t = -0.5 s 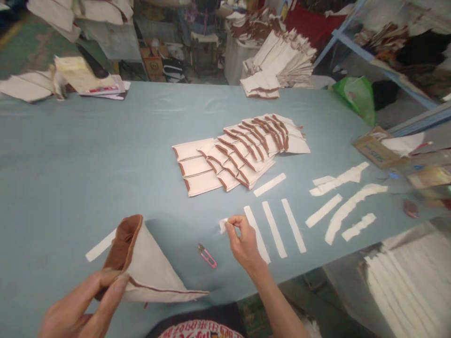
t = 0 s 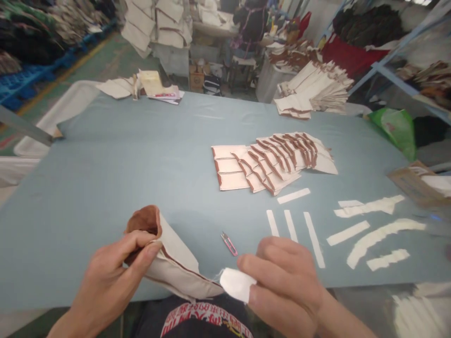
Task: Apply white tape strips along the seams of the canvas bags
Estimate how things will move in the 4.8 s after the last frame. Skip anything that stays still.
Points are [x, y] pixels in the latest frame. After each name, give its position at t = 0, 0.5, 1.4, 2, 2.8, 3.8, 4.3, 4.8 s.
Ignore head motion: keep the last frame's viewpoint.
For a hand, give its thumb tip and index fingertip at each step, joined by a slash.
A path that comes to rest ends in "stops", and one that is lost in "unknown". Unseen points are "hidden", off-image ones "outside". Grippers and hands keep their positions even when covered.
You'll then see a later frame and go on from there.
cream canvas bag with brown lining: [171, 258] [113, 336] outside outside [118, 332] outside outside outside
white tape strip: [237, 284] [138, 310] outside outside outside outside outside outside
left hand: [157, 241]/[154, 258] [116, 273]/[116, 297] [62, 305]/outside [66, 334]/[90, 333] outside [46, 337]/outside outside outside
right hand: [246, 278]/[256, 303] [121, 295]/[135, 256] [75, 323]/[109, 319] [82, 331]/outside outside outside outside outside

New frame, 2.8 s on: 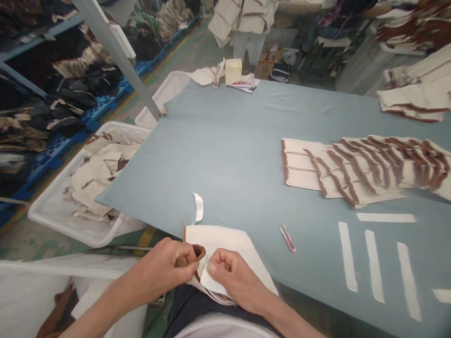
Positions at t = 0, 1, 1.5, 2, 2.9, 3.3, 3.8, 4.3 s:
cream canvas bag with brown lining: [225, 255] [218, 250] [222, 256] [232, 273] [236, 279] [236, 261] [249, 274] [251, 276]
white tape strip: [211, 280] [243, 264] [244, 262] [250, 270] [259, 276] [258, 269] [263, 280] [264, 278]
left hand: [193, 266]/[181, 277] [225, 231]/[216, 256] [247, 241]/[216, 260] [252, 247]/[220, 267] [252, 262]/[239, 276] [246, 264]/[251, 268] [250, 251]/[253, 262] [249, 251]/[256, 264]
right hand: [206, 264]/[215, 274] [238, 251]/[250, 264] [240, 244]/[248, 258] [250, 253]/[255, 269] [249, 255]/[258, 271] [253, 251]/[260, 265] [253, 245]/[265, 258] [261, 247]/[254, 229]

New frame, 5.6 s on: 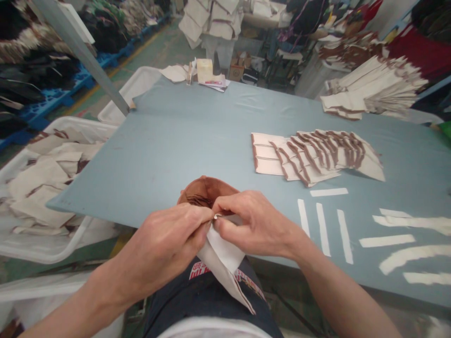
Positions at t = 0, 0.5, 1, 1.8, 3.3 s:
cream canvas bag with brown lining: [217, 252] [213, 250] [210, 261] [226, 247] [256, 251]
white tape strip: [225, 249] [224, 254] [228, 267] [232, 268] [249, 248]
left hand: [207, 222]/[214, 226] [195, 233]/[218, 226] [199, 247]/[206, 237] [217, 223]/[208, 237] [239, 202]/[214, 231]
right hand: [223, 222]/[220, 230] [215, 229]/[216, 236] [225, 241]/[219, 247] [228, 230]/[227, 244] [240, 206]/[254, 223]

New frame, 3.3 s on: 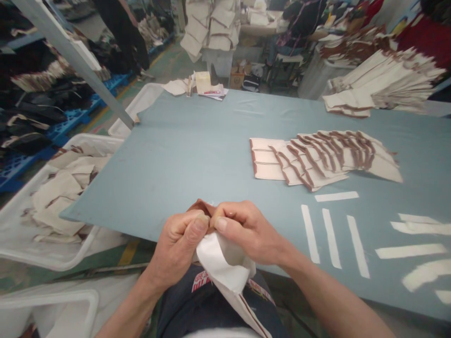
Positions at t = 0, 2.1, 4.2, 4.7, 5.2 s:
cream canvas bag with brown seams: [266, 159] [266, 159] [266, 159] [266, 159] [257, 146]

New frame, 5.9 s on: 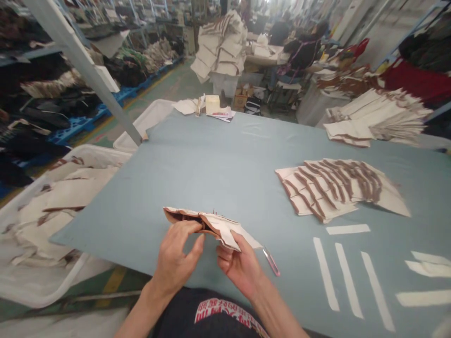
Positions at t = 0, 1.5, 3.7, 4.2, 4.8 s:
cream canvas bag with brown seams: [214, 228] [219, 318] [209, 271] [227, 276] [252, 284]
white tape strip: [326, 273] [326, 273] [326, 273] [326, 273] [290, 246]
left hand: [198, 234]/[202, 229] [214, 336]/outside unknown
right hand: [226, 230]/[221, 235] outside/[229, 335] [241, 292]/[241, 303] [329, 244]/[334, 241] [309, 250]/[306, 253]

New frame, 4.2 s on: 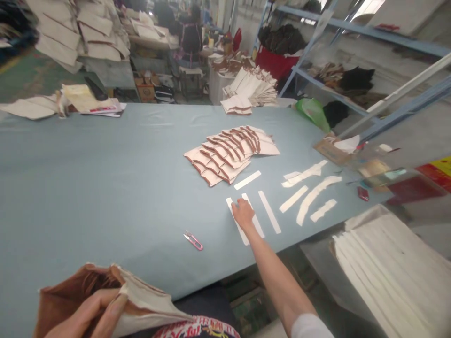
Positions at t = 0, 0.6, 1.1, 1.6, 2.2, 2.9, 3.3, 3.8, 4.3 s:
cream canvas bag with brown seams: [78, 322] [115, 300] outside outside outside outside outside outside outside
white tape strip: [237, 222] [190, 226] [74, 329] [71, 327] outside [102, 321] outside [96, 335] [97, 335]
right hand: [231, 203]/[236, 199] [191, 224]/[193, 227] outside outside outside outside/[64, 330] outside outside [55, 337]/outside

